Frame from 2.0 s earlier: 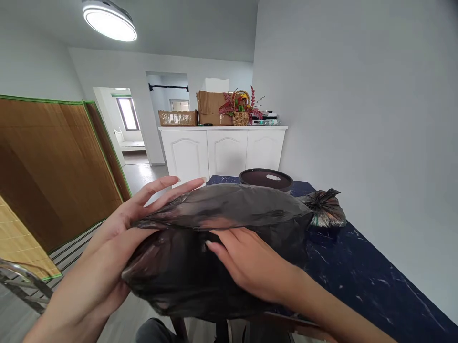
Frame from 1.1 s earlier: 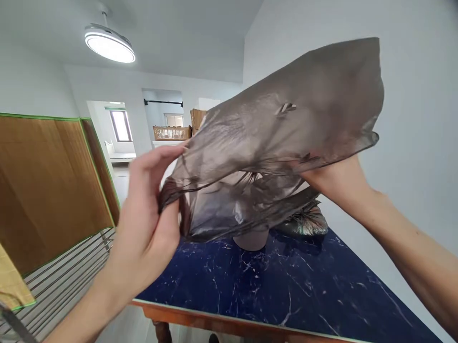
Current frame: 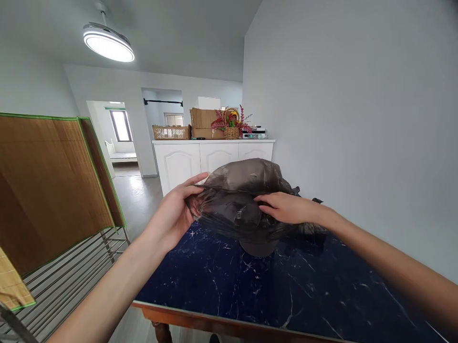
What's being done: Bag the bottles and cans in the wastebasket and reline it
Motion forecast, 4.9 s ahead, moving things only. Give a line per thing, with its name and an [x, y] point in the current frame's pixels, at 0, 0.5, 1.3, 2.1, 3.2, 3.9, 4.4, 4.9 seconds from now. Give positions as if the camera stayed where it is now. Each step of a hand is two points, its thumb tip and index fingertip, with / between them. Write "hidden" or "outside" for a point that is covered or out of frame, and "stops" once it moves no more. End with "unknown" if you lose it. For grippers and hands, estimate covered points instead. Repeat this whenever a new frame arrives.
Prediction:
black plastic bin liner: [240, 200] [238, 203] [222, 212] [241, 218] [246, 228] [248, 231] [329, 243] [365, 230]
gray wastebasket: [258, 240] [258, 240] hidden [244, 258] [244, 264] [244, 267] [313, 279] [352, 271]
left hand: [205, 192]/[209, 174] [207, 192]/[209, 176] [197, 193]/[192, 182] [210, 231]/[205, 226] [221, 260]/[218, 258] [214, 287]/[205, 296] [204, 271]/[198, 286] [205, 271]/[199, 286]
right hand: [258, 207]/[250, 208] [254, 216]/[250, 211] unknown

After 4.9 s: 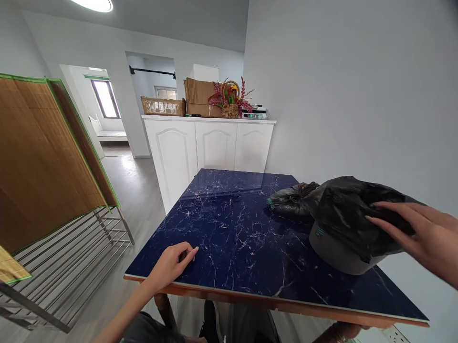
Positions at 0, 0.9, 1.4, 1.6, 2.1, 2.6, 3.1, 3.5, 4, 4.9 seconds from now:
left hand: [199, 249]/[192, 262] [197, 249]/[191, 260] [189, 238]/[185, 248] [190, 233]/[187, 242] [195, 222]/[192, 227] [193, 220]/[190, 226] [195, 219]/[191, 225] [195, 217]/[190, 223] [193, 218]/[188, 224] [189, 222]/[184, 230]
right hand: [374, 224]/[369, 207] [281, 219]/[282, 214] [280, 222]/[278, 223] [273, 225]/[271, 226] [270, 223]/[267, 223] [266, 223]/[262, 224] [260, 226]/[255, 228] stops

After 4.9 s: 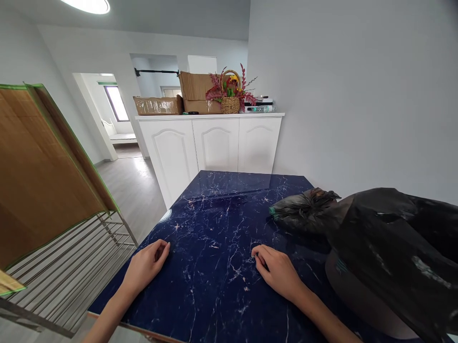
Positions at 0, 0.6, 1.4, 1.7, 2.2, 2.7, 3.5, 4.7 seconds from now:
crumpled black trash bag: [302, 212] [302, 212] [302, 212] [302, 212] [302, 212] [299, 210] [230, 226] [220, 237]
left hand: [171, 246]/[167, 253] [172, 246]/[169, 252] [170, 247]/[168, 255] [171, 247]/[168, 255] [170, 248]/[168, 255] [173, 248]/[170, 255] [222, 226]/[224, 217] unknown
right hand: [259, 257]/[252, 259] [259, 257]/[255, 261] [263, 253]/[260, 254] [264, 253]/[261, 253] [287, 235]/[289, 224] [287, 220]/[293, 214] [239, 252]/[233, 233] [264, 233]/[258, 236]

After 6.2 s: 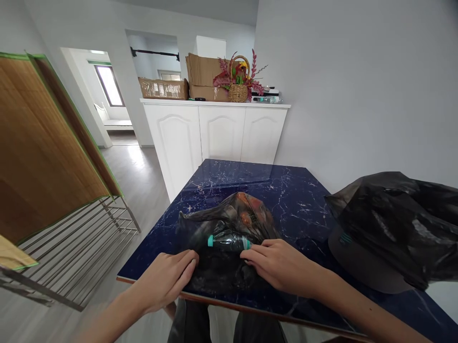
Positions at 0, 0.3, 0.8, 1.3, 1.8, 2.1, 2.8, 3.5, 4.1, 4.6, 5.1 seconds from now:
crumpled black trash bag: [228, 243] [224, 246] [230, 240] [227, 253] stops
clear bottle with teal cap: hidden [213, 235] [208, 225] [140, 183] [182, 178] stops
clear bottle with teal cap: [230, 243] [230, 243] [230, 243] [230, 243] [230, 243] [230, 243] [234, 251] [166, 189] [172, 187] stops
left hand: [192, 262]/[196, 272] [186, 246]/[186, 236] [194, 236]/[189, 240] [132, 155]/[129, 149] [182, 158]/[179, 159] [188, 164]/[176, 156] [214, 259]/[216, 247] [162, 167]/[156, 169] [170, 173]/[158, 166] [236, 250]/[237, 246] [243, 232]/[249, 222]
right hand: [251, 262]/[240, 262] [248, 269]/[237, 269] [271, 215]/[266, 214] [274, 214]/[272, 211] [274, 212]/[274, 209] [274, 213]/[274, 210] [277, 215]/[279, 211] stops

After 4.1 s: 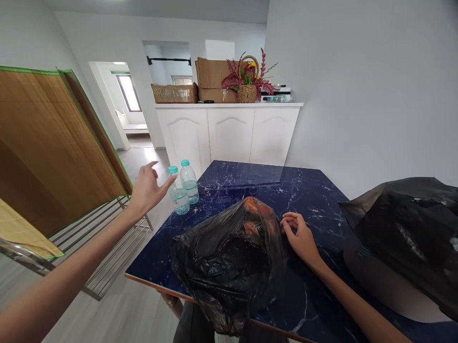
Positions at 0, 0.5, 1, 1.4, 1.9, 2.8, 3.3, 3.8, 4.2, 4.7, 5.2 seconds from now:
crumpled black trash bag: [230, 260] [230, 260] [233, 257] [231, 260] [233, 261] [233, 253] [240, 234] [248, 233] [247, 238] [248, 241] [248, 241]
orange soda can: hidden hidden hidden [194, 225] [166, 212] [169, 209] stops
orange soda can: hidden hidden hidden hidden hidden hidden hidden [256, 206] [156, 242] [135, 237] [153, 229]
left hand: [175, 175]/[164, 168] [239, 256]/[241, 251] [247, 237]/[254, 227] [198, 227]/[187, 204] [175, 209]/[158, 192] [250, 233]/[260, 218] unknown
right hand: [284, 221]/[284, 217] [284, 220]/[284, 216] [285, 220]/[284, 215] [283, 222]/[282, 217] [282, 223]/[283, 218] [285, 215]/[283, 214] [277, 226]/[278, 218] [292, 219]/[294, 214] [288, 224]/[290, 219] [285, 226]/[287, 221] [283, 226]/[285, 221]

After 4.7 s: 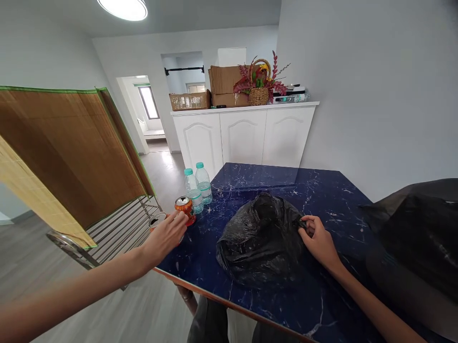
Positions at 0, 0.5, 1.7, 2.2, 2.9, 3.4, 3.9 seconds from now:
crumpled black trash bag: [261, 240] [261, 241] [269, 258] [287, 256] [275, 262] [265, 277] [260, 275]
orange soda can: [159, 229] [173, 223] [187, 226] stops
left hand: [175, 236]/[196, 227] [185, 230]/[196, 224] [214, 203]/[211, 212] [213, 165]/[211, 181] [199, 257]/[197, 271] [191, 269]/[194, 275] [189, 258]/[197, 256]
right hand: [299, 227]/[302, 221] [297, 226]/[299, 222] [357, 258]/[364, 247] [416, 223]/[381, 205] [391, 317]/[374, 309] [368, 294]/[344, 260] [281, 249]/[275, 228]

